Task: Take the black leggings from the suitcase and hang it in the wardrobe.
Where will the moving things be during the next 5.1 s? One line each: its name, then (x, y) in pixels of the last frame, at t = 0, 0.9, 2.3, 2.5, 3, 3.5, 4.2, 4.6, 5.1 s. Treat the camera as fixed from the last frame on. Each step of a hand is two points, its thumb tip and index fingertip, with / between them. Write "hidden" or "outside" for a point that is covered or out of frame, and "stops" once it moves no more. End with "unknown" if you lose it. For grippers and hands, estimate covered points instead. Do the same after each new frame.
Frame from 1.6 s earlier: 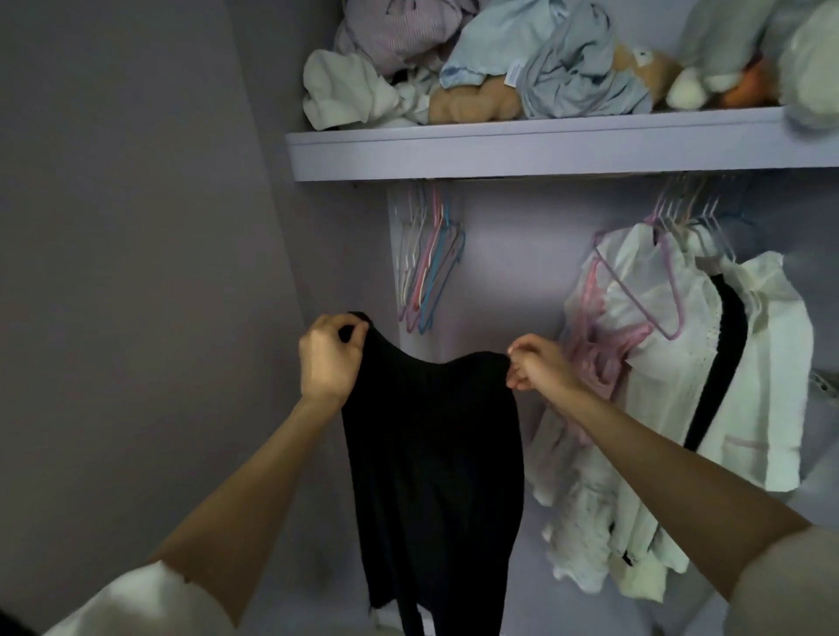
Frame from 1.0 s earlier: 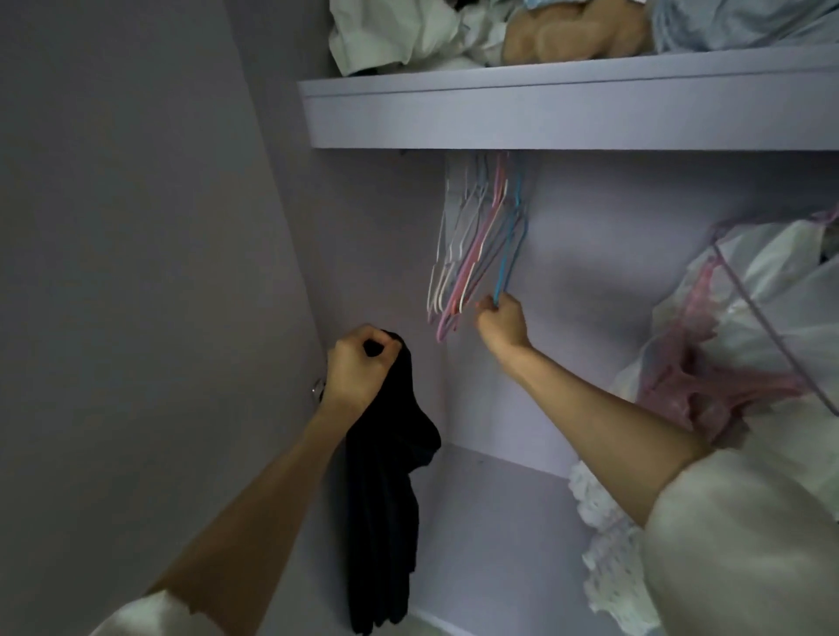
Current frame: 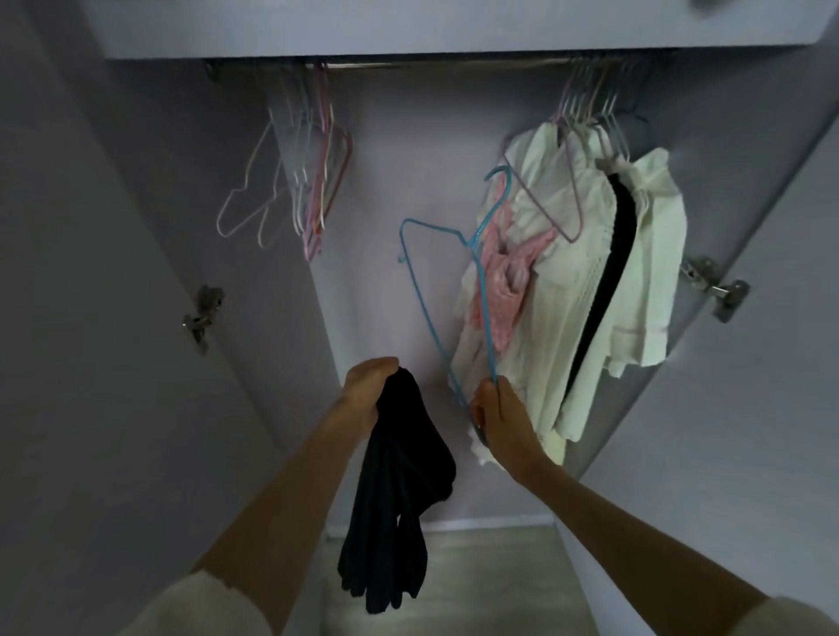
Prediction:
black long-sleeved garment: (396, 483) (483, 481) (455, 421) (466, 416) (424, 446) (453, 458) (449, 429) (412, 440) (412, 432)
blue plastic hanger: (459, 288) (533, 318) (474, 281) (472, 269) (467, 278) (440, 313) (474, 304) (448, 277) (423, 258)
left hand: (402, 365)/(399, 368) (453, 376)/(462, 383) (365, 360)/(366, 345) (381, 318)/(382, 330) (385, 295)/(388, 290) (369, 392)/(351, 383) (370, 329)/(361, 325) (302, 318)/(305, 330) (360, 284)/(366, 287)
right hand: (485, 382)/(484, 405) (581, 317)/(566, 329) (534, 284)/(521, 289) (536, 269)/(524, 284) (507, 278)/(492, 296) (489, 264)/(488, 289) (536, 272)/(524, 289) (517, 267)/(512, 284) (493, 271)/(488, 279)

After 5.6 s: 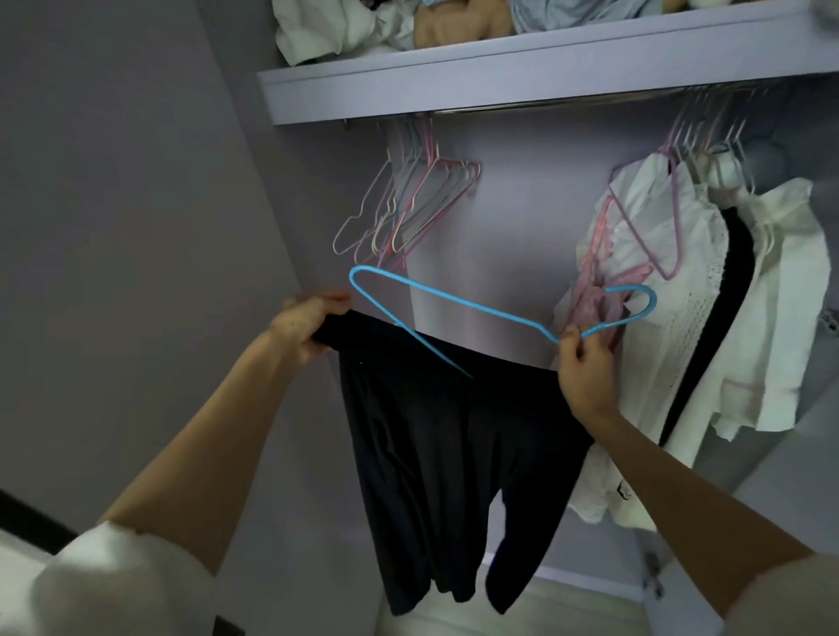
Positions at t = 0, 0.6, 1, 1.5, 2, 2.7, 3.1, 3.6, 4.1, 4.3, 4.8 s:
black long-sleeved garment: (448, 452) (451, 430) (454, 447) (477, 475) (494, 454) (483, 472) (483, 461) (493, 447) (479, 439) (469, 438) (509, 443)
blue plastic hanger: (496, 334) (497, 332) (498, 350) (527, 362) (540, 350) (558, 358) (572, 354) (532, 348) (508, 316) (490, 312) (501, 299)
left hand: (348, 308)/(353, 296) (341, 314)/(338, 309) (329, 322)/(334, 315) (368, 334)/(386, 328) (412, 355)/(414, 362) (388, 329)/(383, 327) (347, 340)/(349, 337) (440, 353)/(441, 330) (410, 330)/(412, 324) (397, 330)/(401, 323) (447, 276)/(444, 261)
right hand: (566, 323)/(563, 351) (567, 323)/(561, 343) (551, 332)/(551, 355) (530, 348)/(542, 370) (547, 323)/(556, 353) (581, 335)/(580, 349) (599, 338)/(597, 356) (540, 324)/(549, 351) (618, 356)/(611, 355) (609, 369)/(611, 378) (589, 359)/(587, 372)

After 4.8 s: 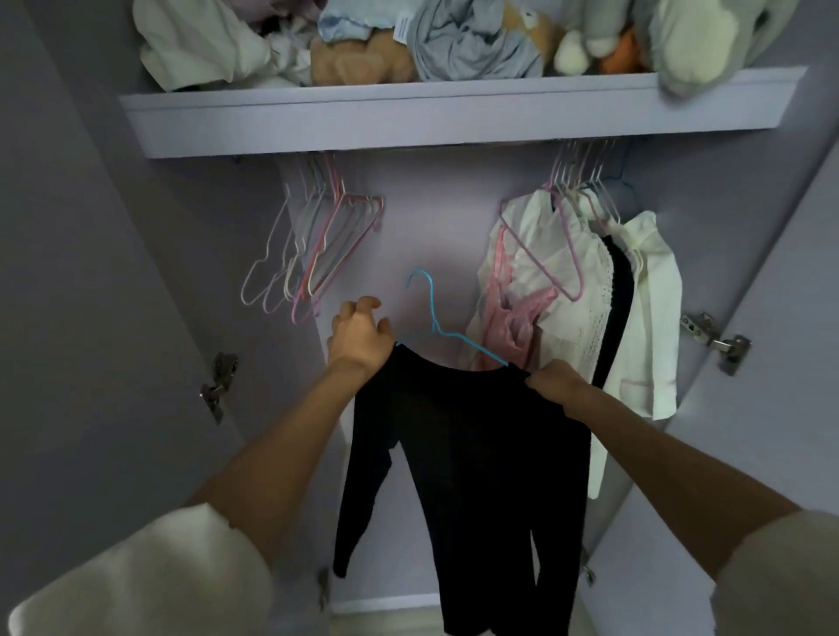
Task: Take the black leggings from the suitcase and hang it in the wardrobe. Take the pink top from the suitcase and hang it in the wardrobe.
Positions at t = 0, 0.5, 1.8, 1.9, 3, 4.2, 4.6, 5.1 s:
black long-sleeved garment: (472, 485) (506, 382) (522, 335) stops
blue plastic hanger: (442, 336) (487, 235) (548, 200) stops
left hand: (384, 318)/(376, 301) (424, 218)/(423, 183) (452, 281)/(448, 225) (446, 324)/(437, 274) outside outside outside outside
right hand: (529, 382)/(529, 396) (525, 270)/(513, 280) (555, 316)/(552, 295) (544, 349)/(537, 328) outside outside outside outside

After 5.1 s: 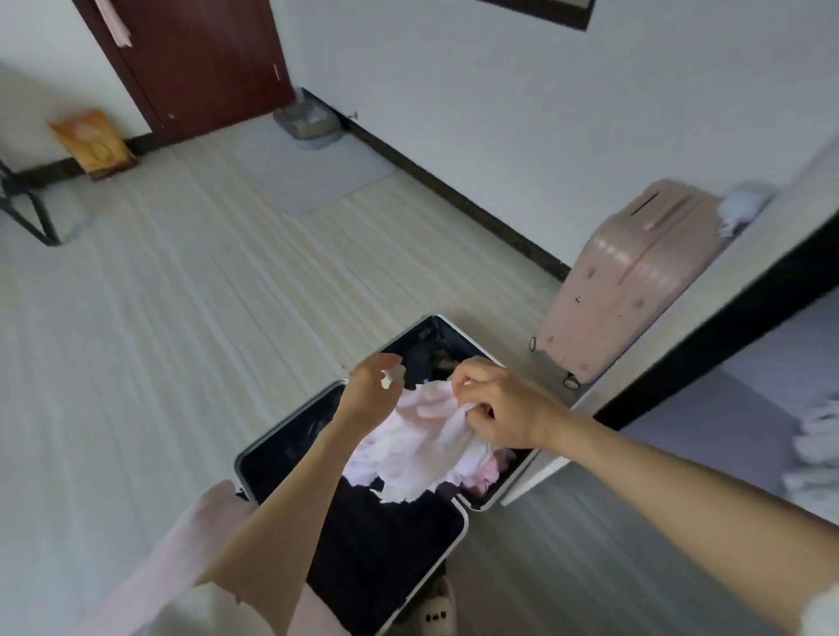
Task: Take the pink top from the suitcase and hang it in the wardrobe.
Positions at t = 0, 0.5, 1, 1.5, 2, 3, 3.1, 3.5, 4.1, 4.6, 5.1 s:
pale pink frilly top: (419, 443) outside outside outside outside outside outside outside outside outside outside
left hand: (398, 372)/(399, 356) (690, 554)/(675, 526) outside outside outside outside outside outside outside outside outside
right hand: (471, 405)/(474, 421) (836, 553)/(769, 549) outside outside outside outside outside outside outside outside outside

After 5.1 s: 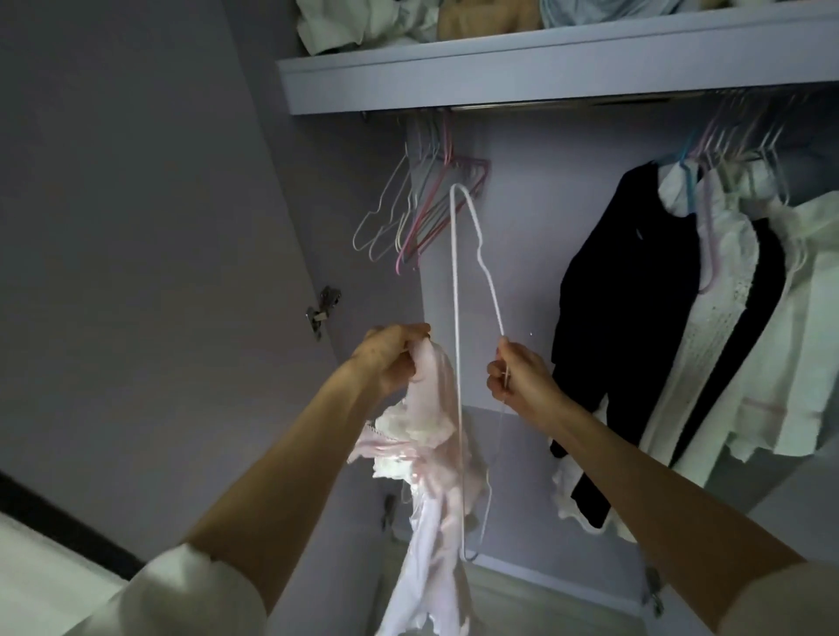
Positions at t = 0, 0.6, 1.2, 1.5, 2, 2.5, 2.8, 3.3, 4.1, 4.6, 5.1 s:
pale pink frilly top: (426, 466) (464, 426) (492, 433) (461, 442) (450, 439) (454, 426) (434, 427) (394, 420) (389, 454) (411, 434) (414, 451)
white wire hanger: (480, 361) (464, 333) (540, 348) (546, 358) (537, 364) (534, 392) (540, 430) (512, 389) (485, 413) (471, 408) (487, 404)
left hand: (426, 341)/(435, 334) (435, 359)/(451, 337) (431, 359)/(430, 365) (425, 391)/(411, 394) (393, 369)/(388, 384) (367, 338)/(382, 337) (403, 313)/(398, 311) (381, 322)/(399, 309) (374, 349)/(373, 351) (405, 333)/(410, 328) (425, 337)/(439, 335)
right hand: (498, 343)/(501, 358) (500, 329)/(483, 328) (588, 326)/(575, 339) (587, 336)/(564, 335) (582, 356)/(559, 345) (549, 359)/(564, 372) (531, 360)/(541, 378) (492, 345)/(500, 362) (487, 355)/(473, 346) (459, 341)/(447, 287) (455, 313)/(451, 326)

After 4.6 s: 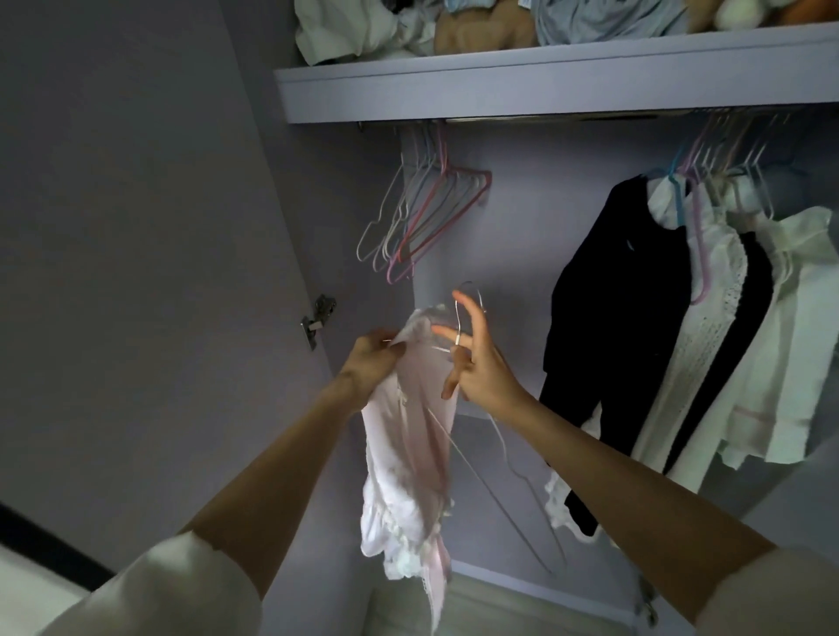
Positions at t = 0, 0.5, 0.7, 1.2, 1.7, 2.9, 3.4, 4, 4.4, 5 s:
pale pink frilly top: (409, 446) (413, 463) (404, 467) (434, 435) (420, 475) (434, 447) (428, 442) (431, 430) (445, 438) (453, 426)
white wire hanger: (472, 420) (488, 415) (492, 417) (504, 377) (485, 390) (463, 380) (446, 364) (464, 365) (451, 367) (432, 349)
left hand: (402, 343)/(407, 338) (424, 347)/(437, 345) (426, 366)/(435, 347) (370, 433)/(362, 420) (347, 390)/(333, 402) (403, 369)/(384, 386) (378, 337)/(341, 384) (378, 331)/(362, 353) (377, 302)/(369, 320) (389, 331)/(384, 341)
right hand: (457, 351)/(446, 298) (454, 323)/(450, 336) (468, 308)/(471, 323) (543, 287)/(531, 284) (528, 336)/(517, 338) (511, 336)/(504, 327) (546, 353)/(542, 372) (526, 371)/(521, 359) (536, 381)/(522, 381) (540, 355)/(532, 349)

